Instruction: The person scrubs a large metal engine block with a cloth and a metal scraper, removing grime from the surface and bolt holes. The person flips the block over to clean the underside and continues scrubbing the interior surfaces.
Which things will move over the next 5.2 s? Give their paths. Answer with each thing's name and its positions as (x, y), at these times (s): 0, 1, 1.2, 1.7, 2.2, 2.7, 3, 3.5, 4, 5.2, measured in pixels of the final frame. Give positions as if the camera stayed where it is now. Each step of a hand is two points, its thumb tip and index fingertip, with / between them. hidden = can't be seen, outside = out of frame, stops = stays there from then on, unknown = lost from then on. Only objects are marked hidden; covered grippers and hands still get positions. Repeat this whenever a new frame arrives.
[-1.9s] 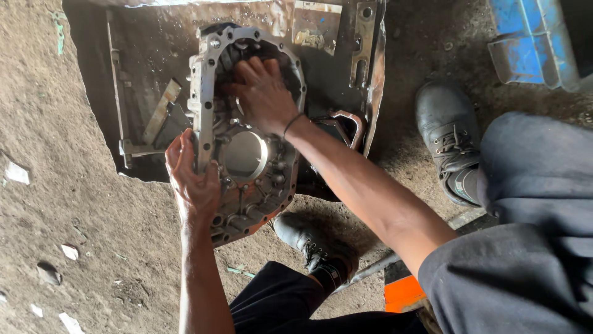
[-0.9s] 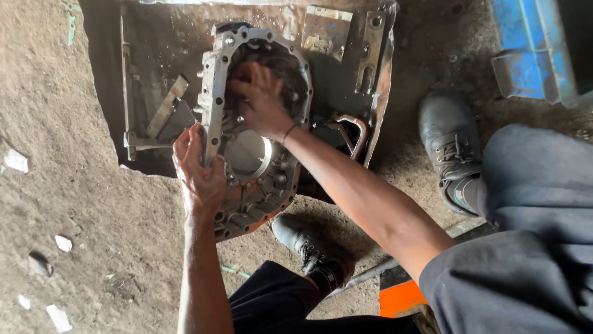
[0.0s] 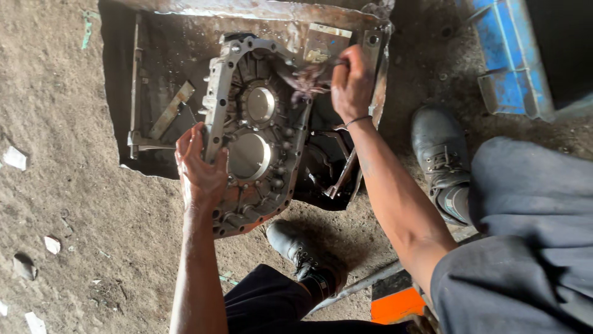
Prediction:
large cast metal engine housing: (254, 135) (253, 135) (251, 136) (250, 140) (251, 139) (251, 137) (251, 138) (253, 135) (255, 139) (234, 158)
dark wet cleaning rag: (310, 78) (327, 104) (339, 90) (323, 100) (300, 121) (274, 122) (313, 104) (352, 83) (297, 107) (300, 103)
left hand: (225, 153)/(202, 124) (219, 153)/(196, 124) (217, 154)/(196, 126) (214, 157)/(195, 129) (217, 156)/(197, 128) (217, 154)/(196, 125) (216, 155)/(195, 127) (217, 153)/(196, 127) (223, 157)/(199, 131) (211, 175)/(188, 169)
right hand: (342, 65)/(341, 62) (319, 109)/(319, 101) (326, 111)/(328, 94) (328, 82)/(315, 82) (312, 103)/(303, 105) (277, 115)/(273, 111) (317, 83)/(313, 88) (369, 58)/(354, 68) (302, 93)/(301, 101) (298, 122)/(291, 103)

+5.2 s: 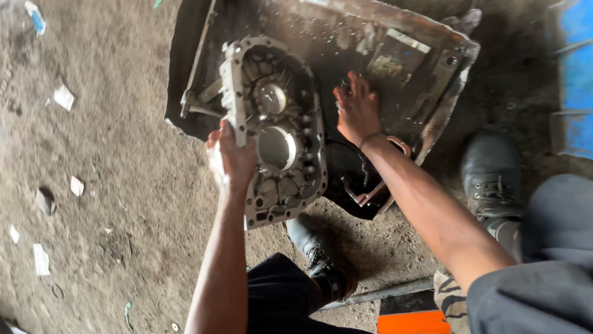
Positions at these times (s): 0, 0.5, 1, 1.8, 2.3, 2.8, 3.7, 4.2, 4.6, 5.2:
dark wet cleaning rag: (350, 91) (340, 124) (353, 101) (375, 84) (392, 66) (319, 94) (362, 109) (380, 94) (393, 85) (325, 86)
left hand: (249, 140)/(228, 130) (246, 144)/(221, 125) (246, 143)/(222, 124) (252, 139)/(233, 124) (252, 138)/(237, 122) (254, 134)/(241, 132) (253, 138)/(237, 126) (252, 140)/(242, 130) (252, 138)/(241, 127) (254, 135)/(240, 125)
right hand: (342, 109)/(342, 88) (348, 125)/(346, 113) (348, 124)/(340, 104) (374, 76)/(377, 62) (424, 50)/(399, 54) (319, 67)/(320, 75) (347, 122)/(343, 109) (382, 76)/(375, 75) (400, 68)/(399, 64) (326, 88)/(326, 76)

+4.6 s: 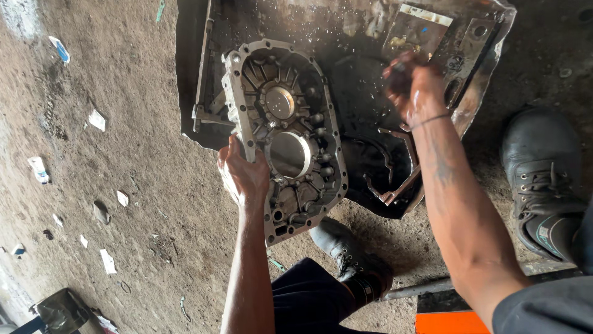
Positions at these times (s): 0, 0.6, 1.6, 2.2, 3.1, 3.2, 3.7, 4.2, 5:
dark wet cleaning rag: (400, 79) (328, 87) (362, 119) (361, 111) (317, 102) (350, 108) (354, 132) (366, 110) (275, 141)
left hand: (257, 154)/(245, 144) (258, 151)/(243, 143) (257, 157)/(238, 143) (258, 156)/(244, 143) (261, 154)/(247, 149) (261, 157)/(246, 146) (261, 155)/(243, 142) (260, 155)/(242, 140) (223, 138)/(235, 157)
right hand: (406, 59)/(405, 55) (328, 89)/(327, 76) (352, 126)/(352, 120) (371, 90)/(358, 88) (316, 98)/(317, 104) (335, 110)/(342, 113) (357, 141)/(340, 129) (364, 99)/(361, 97) (300, 123)/(302, 112)

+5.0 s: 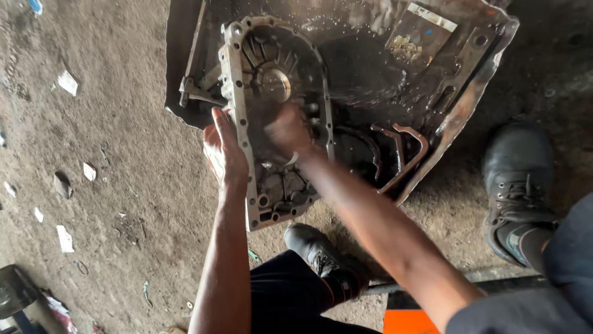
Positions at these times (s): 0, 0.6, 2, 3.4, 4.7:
large cast metal engine housing: (278, 122) (278, 119) (274, 118) (284, 111) (289, 110)
dark wet cleaning rag: (271, 121) (349, 91) (420, 68) (277, 132) (278, 142)
left hand: (216, 113)/(229, 134) (215, 110)/(228, 141) (215, 109)/(229, 141) (226, 100)/(248, 109) (231, 101)/(251, 109)
right hand: (298, 103)/(300, 92) (347, 112)/(343, 88) (420, 38)/(418, 42) (284, 145)/(253, 126) (286, 152)/(263, 115)

